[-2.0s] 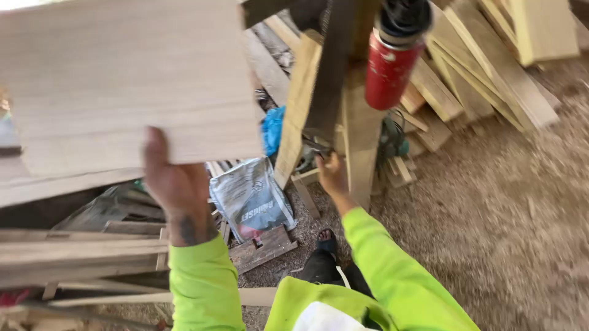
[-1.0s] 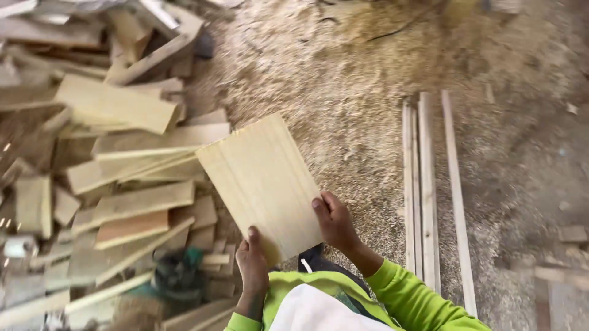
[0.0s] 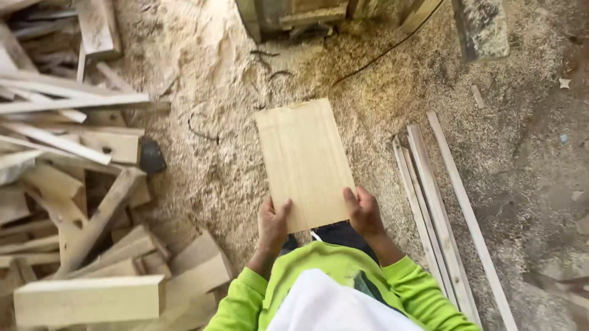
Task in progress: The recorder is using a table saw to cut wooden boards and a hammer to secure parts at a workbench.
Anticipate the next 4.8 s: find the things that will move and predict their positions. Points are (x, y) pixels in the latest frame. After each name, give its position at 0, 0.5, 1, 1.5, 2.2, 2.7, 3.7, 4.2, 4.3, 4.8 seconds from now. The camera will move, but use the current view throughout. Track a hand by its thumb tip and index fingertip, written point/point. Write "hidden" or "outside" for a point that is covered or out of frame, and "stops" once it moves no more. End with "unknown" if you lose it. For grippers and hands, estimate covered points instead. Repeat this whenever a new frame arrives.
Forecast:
pale rectangular wooden board: (306, 165) outside outside outside outside outside outside outside outside outside
left hand: (286, 195)/(282, 193) (284, 13)/(277, 21) outside outside outside outside outside outside outside outside
right hand: (346, 187)/(348, 197) outside/(333, 8) outside outside outside outside outside outside outside outside

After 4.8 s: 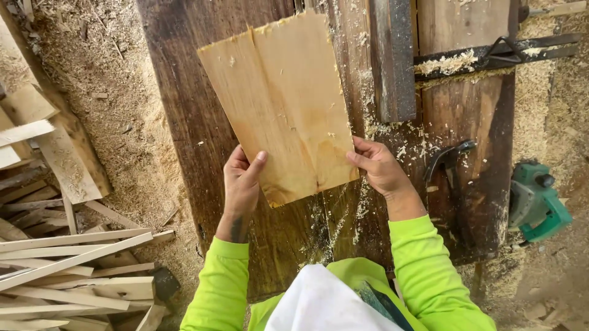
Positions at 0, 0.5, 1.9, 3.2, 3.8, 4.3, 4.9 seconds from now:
pale rectangular wooden board: (283, 109) (296, 140) (234, 159) (297, 107) (231, 112) (208, 123) (164, 70)
left hand: (261, 153)/(262, 142) (266, 153)/(238, 132) (195, 177)/(200, 165) (261, 167)/(231, 136) (208, 170)/(211, 196) (212, 169)/(205, 187) (190, 125)/(183, 147)
right hand: (350, 154)/(341, 138) (347, 141)/(345, 151) (253, 207)/(253, 174) (335, 140)/(324, 150) (304, 168)/(309, 165) (511, 40)/(515, 49) (492, 40)/(504, 13)

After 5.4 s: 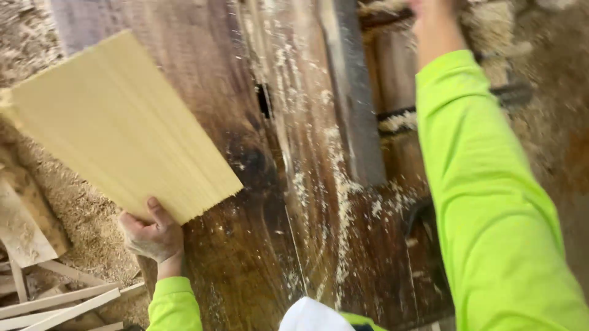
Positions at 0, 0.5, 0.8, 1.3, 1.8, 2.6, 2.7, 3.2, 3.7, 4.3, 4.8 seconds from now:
pale rectangular wooden board: (124, 127) (125, 137) (204, 117) (271, 81) (255, 89) (258, 89) (256, 91) (260, 88) (255, 93) stops
saw fence with slotted arms: (350, 74) (350, 74) (350, 83) (338, 68) (314, 83) (312, 96) stops
left hand: (149, 201)/(142, 214) (153, 202)/(144, 214) (194, 181)/(187, 204) (258, 129)/(245, 148) (252, 133)/(236, 149) (254, 129)/(237, 146) (255, 130)/(237, 146) (252, 154)/(236, 167) (226, 217)/(205, 210) (258, 183)/(243, 163) (249, 157)/(231, 145)

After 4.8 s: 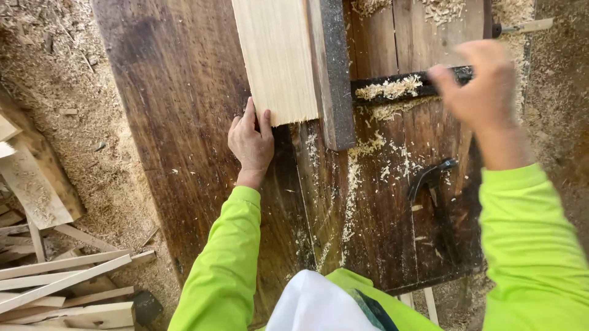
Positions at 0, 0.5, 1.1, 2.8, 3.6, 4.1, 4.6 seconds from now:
dark wooden saw tabletop: (299, 115) (299, 115) (299, 115) (299, 115) (299, 115) (299, 115) (329, 148)
left hand: (267, 112)/(250, 99) (264, 96)/(256, 97) (259, 98)/(255, 100) (192, 254)/(165, 256) (194, 250)/(168, 254) (208, 291)/(193, 286) outside/(238, 306)
right hand: (436, 74)/(457, 59) (323, 101)/(342, 54) (327, 103)/(343, 52) (497, 4)/(511, 12) unknown

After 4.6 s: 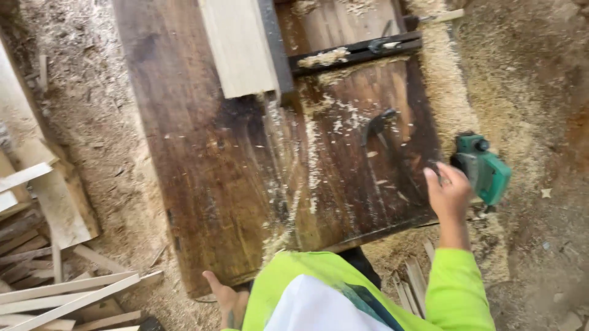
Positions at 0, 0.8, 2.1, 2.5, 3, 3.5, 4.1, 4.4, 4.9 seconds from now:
black claw hammer: (390, 152) (390, 152) (390, 152) (390, 152) (390, 152) (390, 152) (390, 152) (390, 152) (397, 206)
dark wooden saw tabletop: (281, 106) (280, 93) (271, 92) (267, 92) (267, 92) (267, 92) (270, 99) (272, 131) (247, 147)
left hand: (203, 274)/(223, 264) (212, 281)/(229, 278) (215, 280)/(231, 280) (214, 280)/(230, 271) (216, 281)/(228, 276) (215, 278)/(227, 283) (185, 271)/(194, 273) (189, 274)/(200, 267) (194, 266)/(202, 262)
right hand: (427, 169)/(438, 162) (380, 51)/(382, 24) (382, 48)/(392, 29) (369, 16)/(379, 29) outside/(392, 21) (372, 41)/(396, 40) (399, 135)/(410, 128) (410, 193)/(426, 182) (398, 227)/(406, 231)

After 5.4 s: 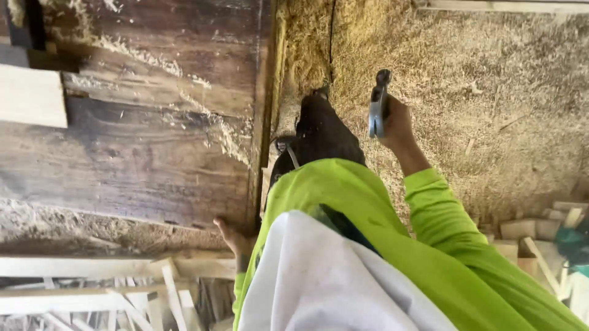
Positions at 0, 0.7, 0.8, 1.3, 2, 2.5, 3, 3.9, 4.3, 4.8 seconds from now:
black claw hammer: (381, 106) (313, 81) (311, 88) (277, 81) (241, 106) hidden hidden hidden hidden hidden
dark wooden saw tabletop: (115, 106) (118, 118) (117, 124) (143, 113) (169, 58) stops
left hand: (214, 221)/(224, 213) (214, 221)/(229, 208) (213, 223)/(227, 209) (213, 227)/(228, 209) (62, 122)/(45, 135) (41, 109)/(30, 119) (40, 109)/(31, 120) (38, 106)/(27, 116) (39, 103)/(31, 113) (40, 105)/(32, 116)
right hand: (365, 113)/(371, 112) (279, 86)/(285, 83) (279, 86)/(288, 82) (289, 101)/(295, 81) outside outside outside outside outside outside

